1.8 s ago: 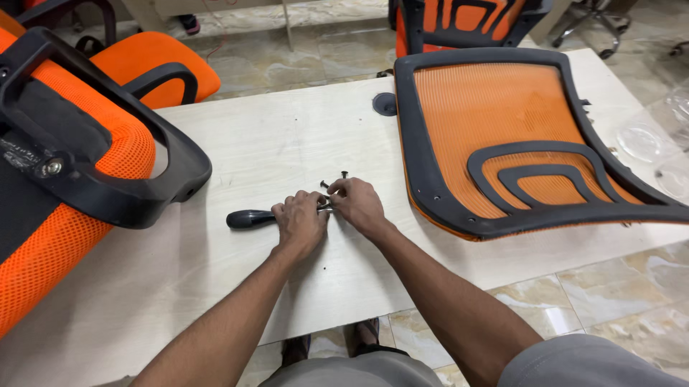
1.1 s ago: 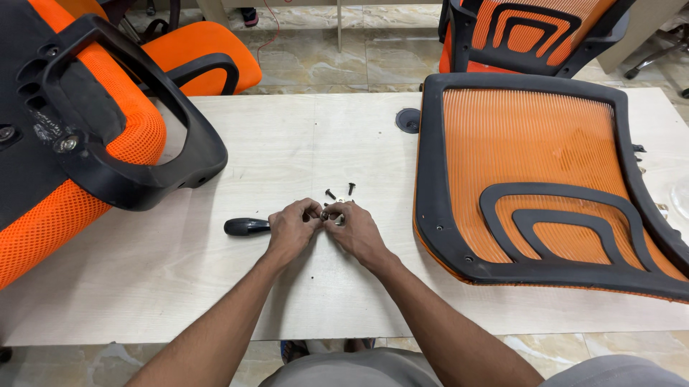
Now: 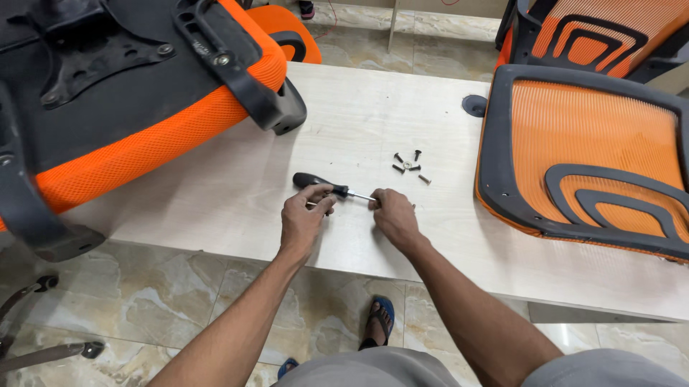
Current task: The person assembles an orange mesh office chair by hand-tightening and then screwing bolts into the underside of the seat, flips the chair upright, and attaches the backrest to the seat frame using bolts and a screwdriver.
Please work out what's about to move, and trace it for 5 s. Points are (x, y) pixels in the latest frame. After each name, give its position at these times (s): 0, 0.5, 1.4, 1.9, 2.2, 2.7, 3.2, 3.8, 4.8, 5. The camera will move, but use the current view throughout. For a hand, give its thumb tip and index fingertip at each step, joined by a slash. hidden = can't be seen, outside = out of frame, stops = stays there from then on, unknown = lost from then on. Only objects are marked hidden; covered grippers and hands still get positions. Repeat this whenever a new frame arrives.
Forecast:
black-handled screwdriver: (338, 190) (401, 203) (355, 191) stops
long dark bolt: (315, 204) (318, 220) (372, 197) (384, 203) (387, 197) (379, 194) (400, 187) (392, 195) stops
short black bolt: (417, 155) (417, 155) (417, 155) (417, 155) (417, 155) (417, 155) (417, 155) (417, 155) (373, 168) (350, 169)
small metal washer: hidden hidden hidden hidden (377, 193) (372, 192) hidden hidden (341, 164) (329, 165)
left hand: (335, 199)/(332, 189) (313, 214)/(306, 211) (370, 189)/(369, 183) (373, 199)/(372, 193) (369, 194)/(374, 190) (361, 184)/(366, 189) (385, 185)/(390, 181) (388, 192)/(394, 191) (358, 156)/(359, 156) (353, 164)/(357, 170)
right hand: (378, 205)/(372, 207) (433, 226)/(430, 230) (378, 198)/(374, 194) (382, 200)/(381, 200) (370, 197)/(377, 189) (373, 195)/(375, 193) (433, 210)/(442, 206) (429, 210)/(436, 204) (372, 172)/(379, 174) (347, 182)/(356, 184)

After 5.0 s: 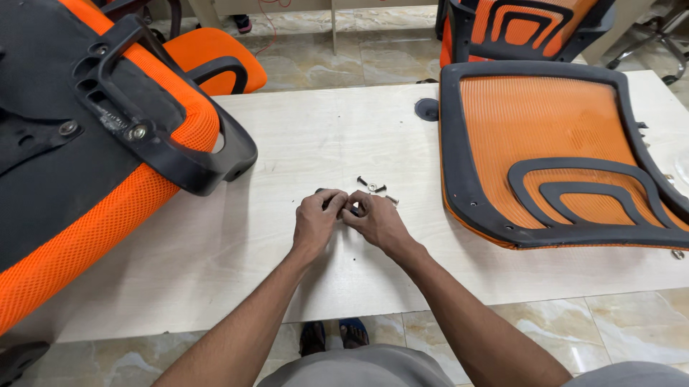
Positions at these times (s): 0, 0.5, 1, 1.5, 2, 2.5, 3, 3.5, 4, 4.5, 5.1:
black-handled screwdriver: (356, 212) (356, 212) (356, 212) (356, 212) (356, 212) (323, 227) (230, 282) (202, 319) stops
short black bolt: (334, 196) (270, 218) (239, 236) (246, 249) (231, 253) (214, 275) (116, 343) outside outside outside outside
small metal washer: (320, 199) (291, 210) (259, 221) (268, 231) hidden hidden hidden hidden hidden hidden hidden
left hand: (343, 194)/(347, 197) (273, 220)/(270, 212) (253, 235)/(250, 226) (268, 246)/(266, 238) (257, 243)/(253, 241) (245, 262)/(238, 262) (169, 313)/(160, 300) outside outside outside outside
right hand: (340, 212)/(347, 210) (310, 220)/(298, 208) (262, 223)/(264, 222) (271, 237)/(270, 233) (255, 243)/(254, 237) (323, 240)/(339, 216) (246, 284)/(244, 265) outside/(90, 368) outside outside outside

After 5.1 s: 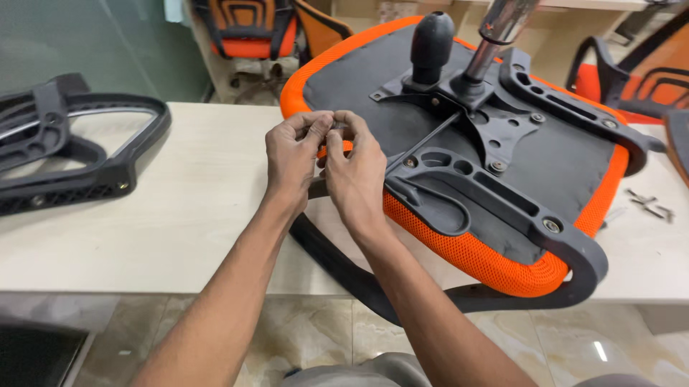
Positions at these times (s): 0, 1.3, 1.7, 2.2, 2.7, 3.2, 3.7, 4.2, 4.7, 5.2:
short black bolt: (334, 125) (368, 73) (366, 74) (366, 72) hidden hidden hidden hidden hidden hidden
left hand: (327, 116)/(332, 116) (356, 73)/(361, 70) (361, 68)/(363, 69) (359, 67)/(363, 65) (359, 64)/(362, 61) (358, 60)/(361, 57) stops
right hand: (332, 134)/(334, 120) (373, 75)/(377, 71) (369, 71)/(377, 71) (370, 66)/(374, 65) (368, 68)/(374, 65) (362, 70)/(370, 66) (373, 78)/(368, 64) (366, 73)/(377, 65) (362, 72)/(380, 73) (365, 70)/(376, 66)

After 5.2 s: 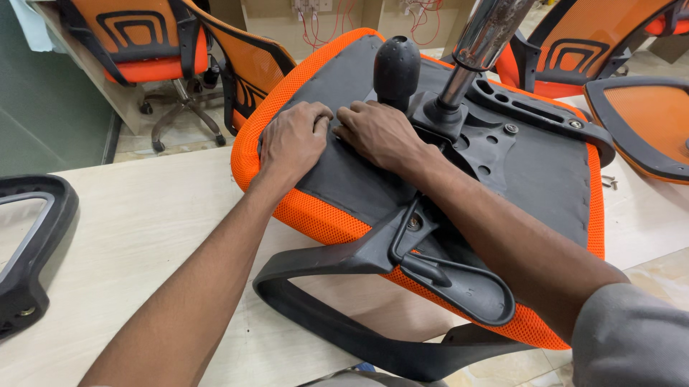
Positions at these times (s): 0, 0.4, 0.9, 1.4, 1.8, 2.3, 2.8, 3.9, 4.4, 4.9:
right hand: (337, 131)/(349, 124) (334, 135)/(346, 118) (326, 139)/(341, 118) (333, 135)/(338, 125) (332, 135)/(339, 126) (332, 138)/(349, 130) (328, 144)/(342, 126) (329, 140)/(337, 130) (331, 138)/(348, 130) (330, 138)/(335, 132)

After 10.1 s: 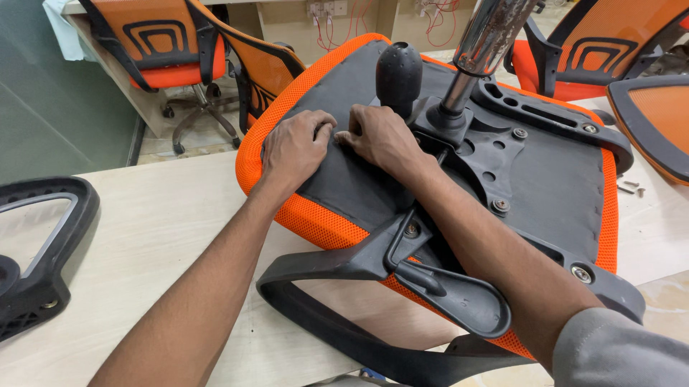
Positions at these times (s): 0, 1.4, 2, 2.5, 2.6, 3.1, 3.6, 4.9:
left hand: (329, 126)/(331, 124) (329, 125)/(331, 121) (328, 125)/(331, 122) (329, 124)/(331, 120) (328, 124)/(330, 120) (327, 125)/(330, 122) (325, 125)/(327, 122) (357, 192)/(356, 183)
right hand: (341, 138)/(358, 134) (342, 141)/(354, 130) (338, 139)/(353, 125) (342, 141)/(348, 132) (344, 140)/(354, 134) (341, 140)/(353, 134) (343, 146)/(345, 135) (384, 170)/(392, 161)

